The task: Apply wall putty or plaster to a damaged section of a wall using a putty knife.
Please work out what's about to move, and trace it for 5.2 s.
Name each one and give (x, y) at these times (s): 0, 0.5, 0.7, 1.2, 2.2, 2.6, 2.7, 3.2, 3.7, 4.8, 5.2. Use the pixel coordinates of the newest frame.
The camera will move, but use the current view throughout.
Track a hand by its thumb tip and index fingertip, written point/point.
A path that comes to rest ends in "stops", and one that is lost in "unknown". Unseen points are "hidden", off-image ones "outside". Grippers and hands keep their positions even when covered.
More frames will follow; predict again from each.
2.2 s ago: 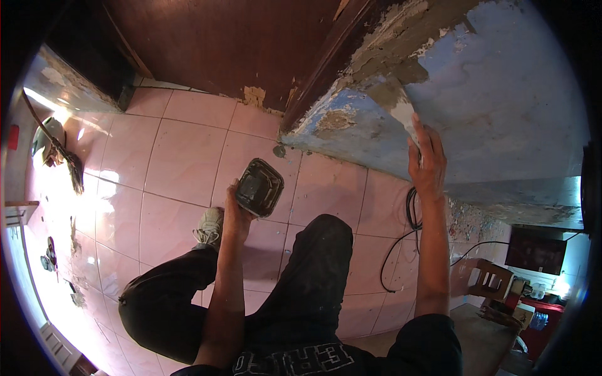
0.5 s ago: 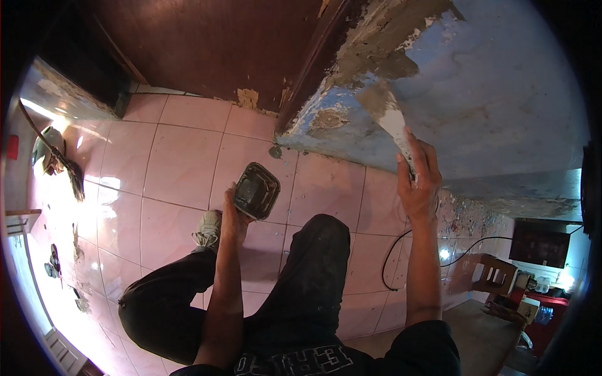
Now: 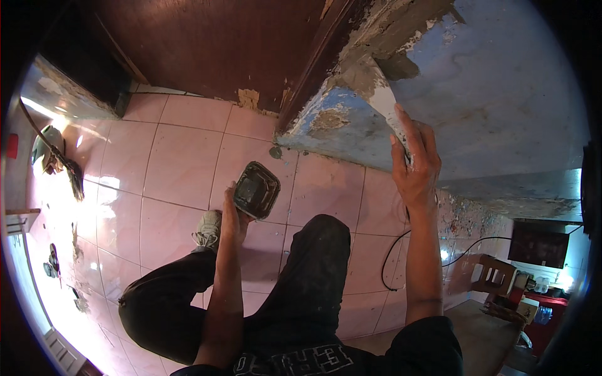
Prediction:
putty knife: (384, 102) (409, 120) (402, 98) (428, 83) (467, 103) (442, 78) (431, 94) (422, 100) (416, 111) (363, 127) (361, 155)
right hand: (397, 138)/(397, 109) (418, 152)/(422, 126) (418, 139)/(421, 108) (442, 132)/(445, 93) (470, 143)/(481, 114) (434, 121)/(453, 96) (421, 130)/(438, 107) (410, 136)/(428, 114) (402, 144)/(421, 123) (374, 140)/(383, 137) (373, 172)/(378, 166)

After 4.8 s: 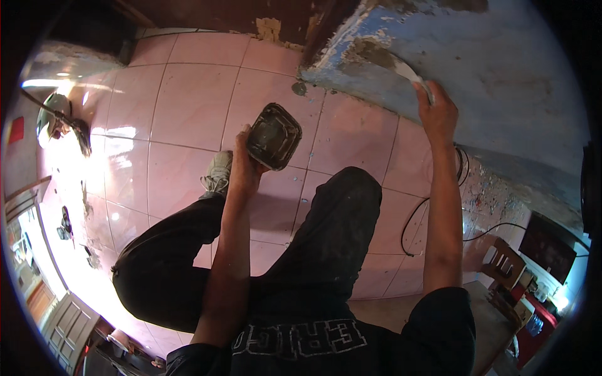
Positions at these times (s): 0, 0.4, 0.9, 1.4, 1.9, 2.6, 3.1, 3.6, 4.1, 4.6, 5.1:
putty knife: (404, 70) (400, 100) (388, 68) (387, 85) (432, 130) (357, 153) (330, 118) (335, 128) (327, 137) (329, 134) (318, 129)
square plastic putty tub: (274, 136) (266, 136) (271, 142) (272, 140) (275, 135) (295, 115) (307, 133) (299, 118) (294, 106) (287, 103) (284, 109)
left hand: (242, 127)/(268, 126) (235, 129)/(261, 127) (239, 132)/(265, 131) (245, 128)/(270, 129) (244, 124)/(271, 122) (255, 101)/(287, 99) (275, 104)/(298, 110) (268, 99)/(287, 105) (249, 103)/(281, 89) (232, 102)/(271, 86) (232, 102)/(268, 96)
right hand: (417, 86)/(426, 85) (413, 122)/(419, 116) (398, 82)/(408, 81) (403, 107)/(412, 104) (436, 149)/(437, 146) (380, 179)/(370, 159) (380, 136)/(352, 118) (368, 150)/(356, 129) (347, 160)/(342, 145) (351, 154)/(355, 147) (340, 142)/(344, 140)

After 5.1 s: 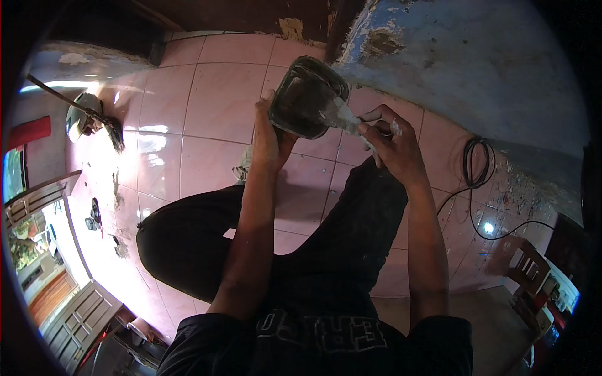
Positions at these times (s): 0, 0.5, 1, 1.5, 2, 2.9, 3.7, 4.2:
putty knife: (340, 116) (336, 112) (390, 114) (414, 61) (448, 73) (398, 79) (417, 77) (418, 83)
square plastic putty tub: (309, 98) (316, 107) (289, 106) (296, 115) (301, 119) (294, 132) (297, 132) (299, 136)
left hand: (260, 92)/(293, 87) (274, 92)/(305, 93) (255, 101)/(287, 94) (260, 110)/(287, 104) (266, 113)/(292, 108) (263, 123)/(290, 122) (267, 123)/(295, 122) (269, 125)/(298, 126)
right hand: (362, 126)/(366, 126) (357, 123)/(366, 119) (395, 137)/(402, 127) (427, 78)/(432, 76) (459, 90)/(462, 86) (413, 102)/(419, 93) (428, 95)/(433, 93) (431, 100)/(436, 97)

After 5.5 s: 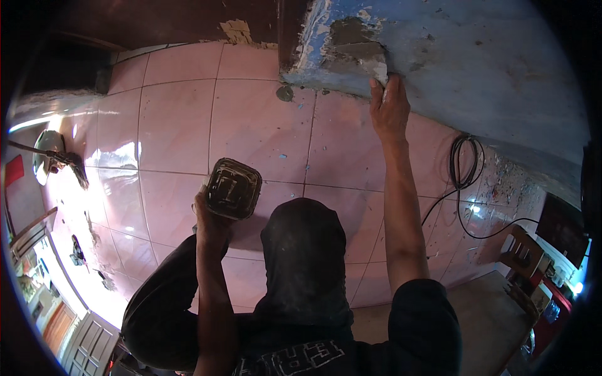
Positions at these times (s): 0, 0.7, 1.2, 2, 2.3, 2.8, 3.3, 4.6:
putty knife: (374, 66) (384, 124) (392, 68) (403, 74) (395, 82) (416, 102) (381, 59) (273, 162)
square plastic putty tub: (233, 189) (233, 188) (232, 190) (243, 187) (239, 190) (246, 183) (257, 175) (252, 128)
left hand: (236, 200)/(231, 184) (222, 195)/(227, 181) (202, 189)/(230, 179) (248, 200)/(238, 180) (217, 187)/(237, 183) (212, 177)/(242, 171) (220, 168)/(250, 160) (214, 132)/(245, 124)
right hand: (369, 81)/(383, 81) (382, 141)/(384, 136) (395, 84)/(405, 84) (408, 90)/(418, 92) (399, 98)/(411, 100) (419, 117)/(428, 120) (389, 77)/(402, 80) (298, 183)/(290, 159)

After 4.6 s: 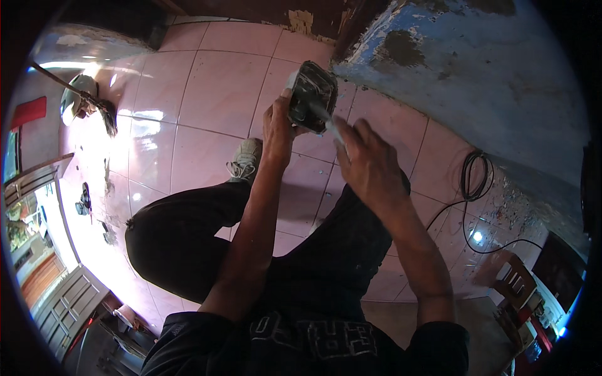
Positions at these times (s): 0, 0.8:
putty knife: (329, 122) (346, 119)
right hand: (345, 143)/(343, 122) (369, 134)/(369, 126)

